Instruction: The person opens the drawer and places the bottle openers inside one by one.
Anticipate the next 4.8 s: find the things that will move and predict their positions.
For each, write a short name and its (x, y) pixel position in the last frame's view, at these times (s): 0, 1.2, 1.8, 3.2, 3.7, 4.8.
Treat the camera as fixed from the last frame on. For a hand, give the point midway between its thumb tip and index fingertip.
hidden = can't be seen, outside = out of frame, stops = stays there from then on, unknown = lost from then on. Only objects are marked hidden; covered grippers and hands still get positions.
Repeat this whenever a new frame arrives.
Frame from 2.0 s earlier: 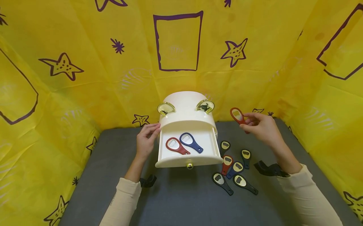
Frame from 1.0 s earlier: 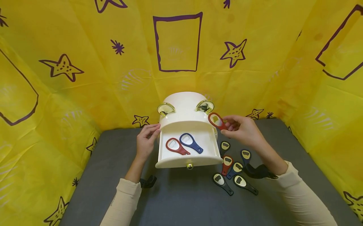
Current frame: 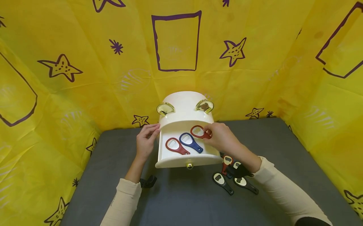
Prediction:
right hand: (203, 138) (204, 137) (206, 138) (199, 168) (192, 179) (186, 163)

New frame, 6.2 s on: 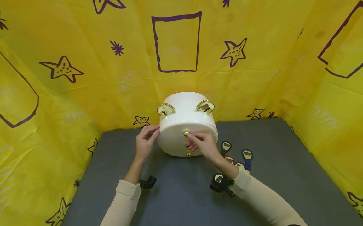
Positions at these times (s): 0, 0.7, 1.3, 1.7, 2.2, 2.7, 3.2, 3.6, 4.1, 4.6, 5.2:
cream rectangular drawer with gold knob: (187, 144) (187, 144) (187, 145) (187, 145) (187, 145) (188, 148) (189, 153) (190, 156) stops
right hand: (185, 138) (190, 148) (184, 149) (184, 149) (184, 150) (185, 158) (187, 169) (187, 176) (186, 176) (196, 174) (226, 154)

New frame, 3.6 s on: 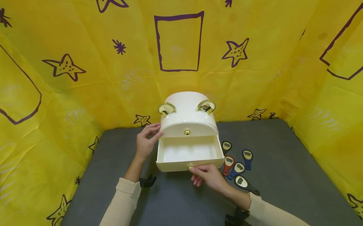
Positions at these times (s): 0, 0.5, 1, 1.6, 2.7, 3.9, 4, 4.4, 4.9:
right hand: (187, 175) (186, 175) (196, 173) (227, 154) (251, 162) (248, 165) (248, 165) (247, 164) (247, 162)

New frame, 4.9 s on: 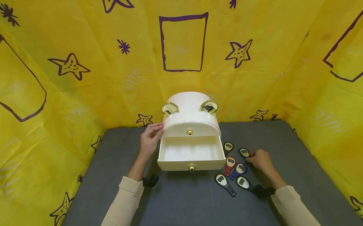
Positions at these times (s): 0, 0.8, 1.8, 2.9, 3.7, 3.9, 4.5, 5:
blue bottle opener: (247, 154) (242, 146) (240, 140) (225, 129) (197, 135) (189, 139) (177, 147) (177, 152)
right hand: (249, 163) (243, 150) (241, 144) (227, 134) (198, 141) (190, 145) (177, 154) (180, 158)

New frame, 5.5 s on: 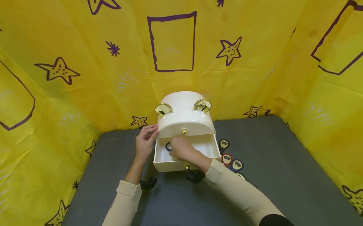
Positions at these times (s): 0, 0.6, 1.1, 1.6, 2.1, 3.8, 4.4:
black bottle opener: (223, 146) (223, 146) (223, 146) (223, 146) (223, 147) (220, 143) (221, 131)
right hand: (171, 153) (186, 140) (217, 127) (222, 133) (224, 148) (218, 147) (223, 135)

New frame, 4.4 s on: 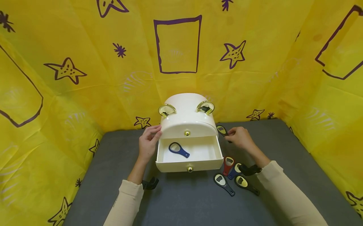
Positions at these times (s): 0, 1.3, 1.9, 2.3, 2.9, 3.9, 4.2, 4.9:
black bottle opener: (224, 133) (219, 120) (204, 130) (196, 138) (192, 148) (196, 150) (193, 151) (193, 151)
right hand: (226, 136) (223, 126) (208, 135) (200, 144) (197, 154) (199, 155) (193, 155) (224, 154)

